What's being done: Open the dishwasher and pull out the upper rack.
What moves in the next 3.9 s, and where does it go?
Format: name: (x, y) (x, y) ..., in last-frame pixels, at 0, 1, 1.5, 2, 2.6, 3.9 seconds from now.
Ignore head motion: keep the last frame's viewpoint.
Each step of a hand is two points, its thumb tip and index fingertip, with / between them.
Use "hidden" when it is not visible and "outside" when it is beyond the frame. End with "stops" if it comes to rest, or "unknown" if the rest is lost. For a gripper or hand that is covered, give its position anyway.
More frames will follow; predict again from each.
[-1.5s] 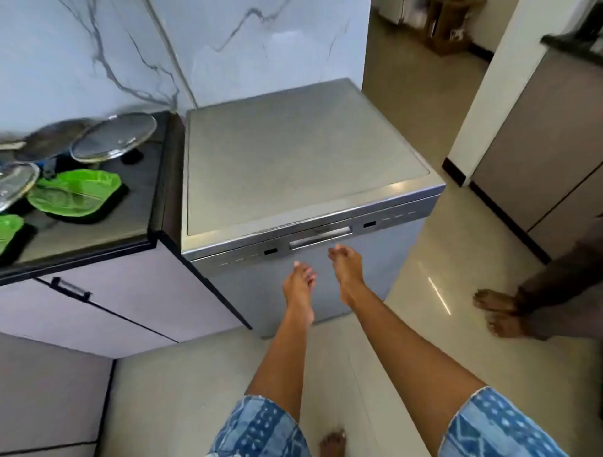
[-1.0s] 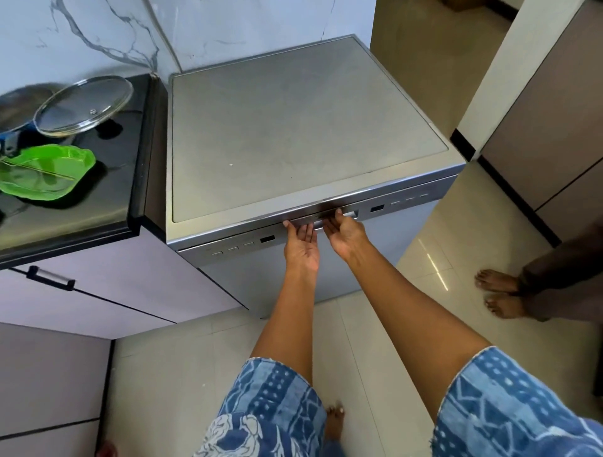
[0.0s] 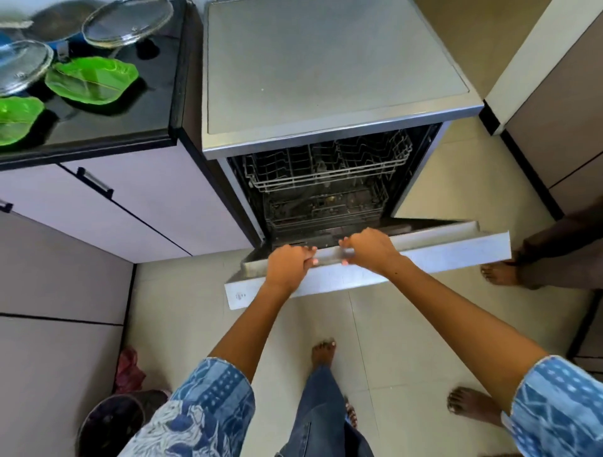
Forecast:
dishwasher door: (367, 256) (353, 301) (339, 301) stops
upper wire dishwasher rack: (325, 160) (325, 160) (325, 160) (317, 161) (322, 171) (341, 221)
left hand: (316, 253)/(315, 242) (325, 409)/(329, 387) (308, 275)/(307, 259) (289, 197)/(290, 178) (284, 191)/(295, 180) (306, 323)/(316, 303)
right hand: (343, 254)/(342, 246) (348, 395)/(348, 372) (348, 284)/(341, 270) (317, 184)/(308, 161) (319, 184)/(315, 185) (346, 311)/(340, 305)

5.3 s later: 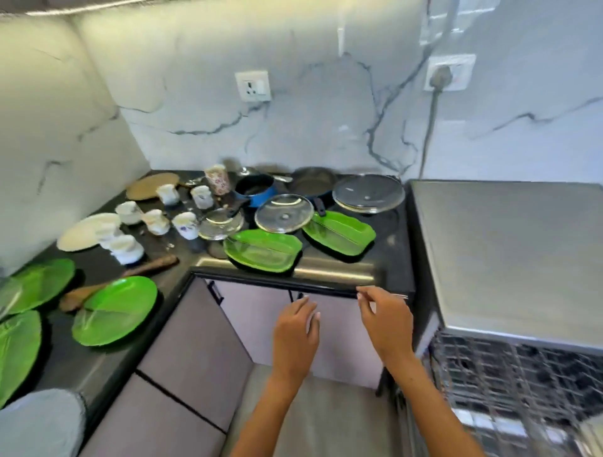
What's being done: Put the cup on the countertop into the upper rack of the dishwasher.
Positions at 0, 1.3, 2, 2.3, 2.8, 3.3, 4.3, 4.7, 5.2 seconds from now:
small white floral cup: (187, 225) (181, 214) (273, 226) (440, 343) (531, 431) (494, 375) (453, 346) (448, 340) (448, 341)
left hand: (316, 314)/(316, 308) (185, 226)/(195, 210) (281, 243)/(289, 218) (440, 354)/(450, 326) (480, 416)/(471, 406) (473, 416)/(472, 403) (467, 416)/(468, 406) (467, 416)/(467, 408) (464, 409)/(465, 391)
right hand: (362, 296)/(359, 291) (218, 210)/(212, 205) (307, 250)/(306, 232) (418, 357)/(451, 331) (512, 444)/(540, 426) (486, 385)/(503, 362) (460, 352)/(451, 334) (458, 346)/(448, 328) (500, 410)/(492, 397)

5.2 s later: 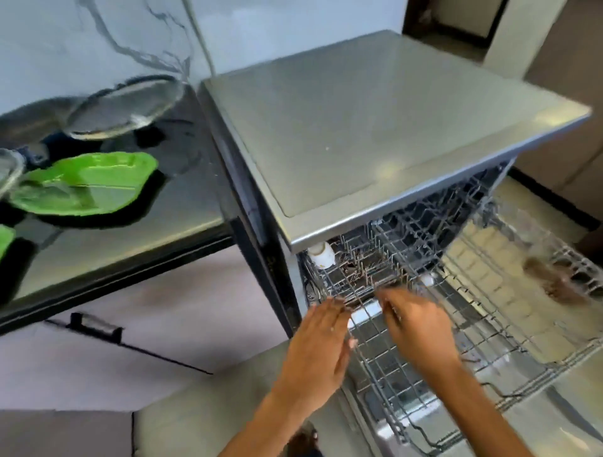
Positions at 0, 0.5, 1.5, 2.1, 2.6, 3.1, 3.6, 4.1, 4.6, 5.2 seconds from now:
small white patterned cup: outside outside outside outside (392, 359) (386, 317) (345, 281) (340, 282) stops
left hand: (352, 335)/(347, 307) outside outside outside (405, 346)/(402, 302) (353, 341)/(359, 313) (349, 337)/(349, 302) (348, 338)/(348, 302) (346, 338)/(348, 303) (308, 353)/(308, 324)
right hand: (387, 306)/(375, 296) outside outside outside (378, 388)/(403, 318) (380, 336)/(398, 299) (344, 296)/(343, 265) (343, 296)/(337, 268) (351, 295)/(336, 268) (358, 310)/(351, 301)

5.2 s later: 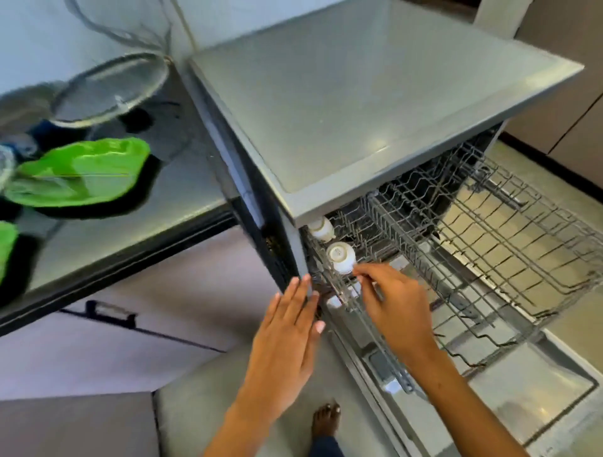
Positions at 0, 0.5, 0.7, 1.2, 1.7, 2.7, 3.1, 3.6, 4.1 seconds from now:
small white teacup: outside outside outside outside outside (406, 315) (396, 285) (370, 292) (359, 283)
left hand: (319, 320)/(315, 294) outside unknown
right hand: (362, 276)/(356, 269) outside outside outside outside (396, 352)/(428, 298) (389, 301)/(406, 272) (354, 288)/(371, 273) (357, 272)/(368, 274)

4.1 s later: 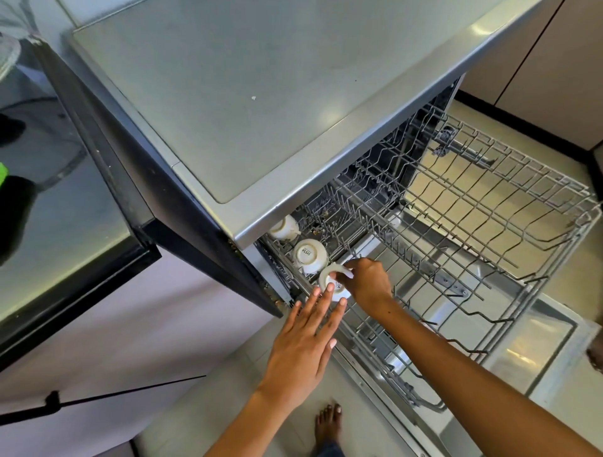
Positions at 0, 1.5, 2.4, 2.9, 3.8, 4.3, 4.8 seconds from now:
white cup with orange markings: outside outside hidden hidden (391, 317) (376, 325) (375, 323)

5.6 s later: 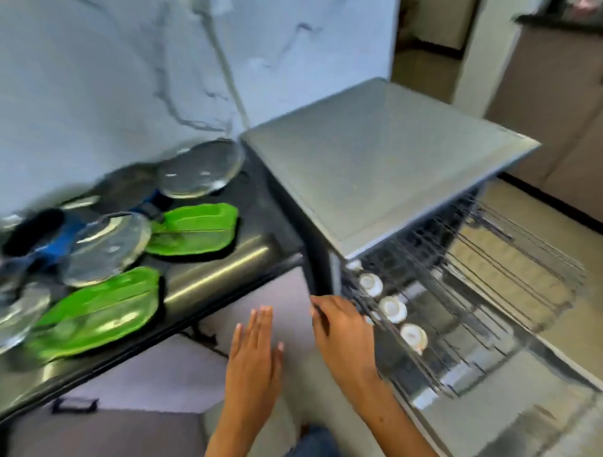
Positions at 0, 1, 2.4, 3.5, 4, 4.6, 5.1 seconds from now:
small white cup with patterned rim: hidden outside (303, 286) (443, 367) (436, 365) stops
left hand: (280, 343)/(271, 313) outside (308, 287)/(308, 246) (413, 378)/(413, 350) stops
right hand: (314, 310)/(310, 305) outside (284, 316)/(312, 269) (435, 341)/(459, 358) (437, 364)/(446, 349) (444, 377)/(437, 341) (449, 414)/(437, 368)

